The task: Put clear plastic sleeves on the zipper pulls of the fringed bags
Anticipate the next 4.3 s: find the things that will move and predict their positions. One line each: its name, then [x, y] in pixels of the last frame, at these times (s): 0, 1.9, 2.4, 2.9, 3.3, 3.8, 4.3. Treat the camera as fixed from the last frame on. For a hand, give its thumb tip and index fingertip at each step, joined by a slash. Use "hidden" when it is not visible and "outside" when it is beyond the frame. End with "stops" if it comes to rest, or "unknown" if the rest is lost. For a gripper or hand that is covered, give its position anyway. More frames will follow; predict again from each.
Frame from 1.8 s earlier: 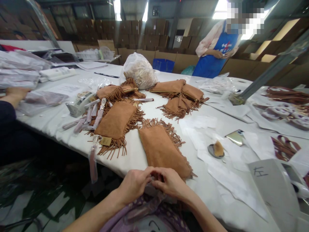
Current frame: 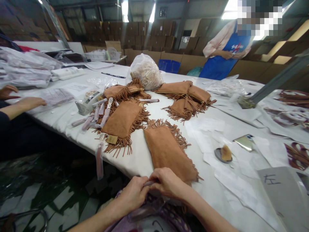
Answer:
brown fringed suede bag with wrist strap: [168, 155] [161, 162] [161, 162] [167, 157] stops
right hand: [152, 186]/[150, 184] outside outside unknown

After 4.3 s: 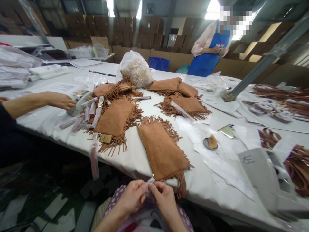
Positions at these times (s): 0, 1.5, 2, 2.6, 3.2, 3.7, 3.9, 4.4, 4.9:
brown fringed suede bag with wrist strap: [162, 150] [162, 155] [126, 130] [120, 97] stops
brown fringed suede bag with wrist strap: [187, 106] [187, 106] [187, 106] [187, 106] [191, 104] [192, 104] [193, 96] [168, 139] [166, 144]
left hand: [150, 181]/[147, 193] [156, 160]/[151, 156] [124, 115]/[121, 105] [166, 116]/[164, 119] [185, 107]/[186, 112] [179, 105]/[177, 110] [173, 105]/[172, 111] [139, 172]/[141, 180] [144, 186]/[147, 190]
right hand: [150, 182]/[151, 192] [179, 163]/[184, 152] unknown

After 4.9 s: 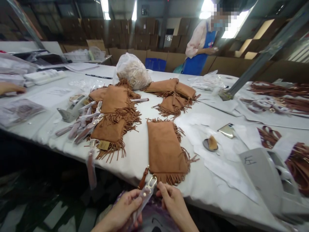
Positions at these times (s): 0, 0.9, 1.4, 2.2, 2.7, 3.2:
left hand: [143, 196]/[147, 198] [151, 182]/[152, 186] [146, 179]/[147, 182] [145, 189]/[145, 199] [144, 182]/[145, 187] [142, 188]/[143, 193]
right hand: [159, 183]/[158, 198] [154, 180]/[159, 192] [148, 182]/[148, 193] [152, 174]/[152, 191] [143, 185]/[144, 199] [142, 185]/[143, 195]

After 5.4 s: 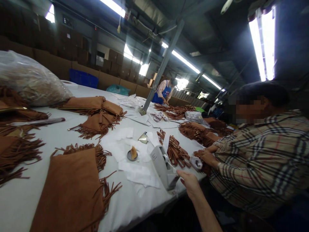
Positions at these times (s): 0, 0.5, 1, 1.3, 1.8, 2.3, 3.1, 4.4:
brown fringed suede bag with wrist strap: [70, 190] [70, 190] [74, 188] [77, 186] [77, 183] [78, 185] [77, 185] [80, 180]
small piece of clear tape: [175, 174] [177, 191] hidden hidden hidden hidden hidden hidden
right hand: [177, 169]/[177, 171] [179, 188]/[178, 192] outside outside outside outside outside [65, 224]/[69, 205]

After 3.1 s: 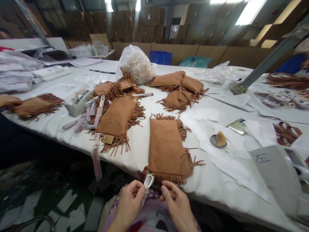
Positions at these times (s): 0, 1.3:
left hand: [146, 184]/[145, 192] [141, 179]/[144, 178]
right hand: [162, 184]/[160, 183] [165, 169]/[166, 160]

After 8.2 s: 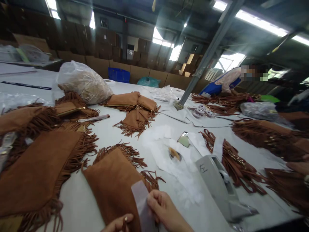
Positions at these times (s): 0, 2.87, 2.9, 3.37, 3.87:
translucent white sleeve: [143, 205] hidden hidden hidden outside

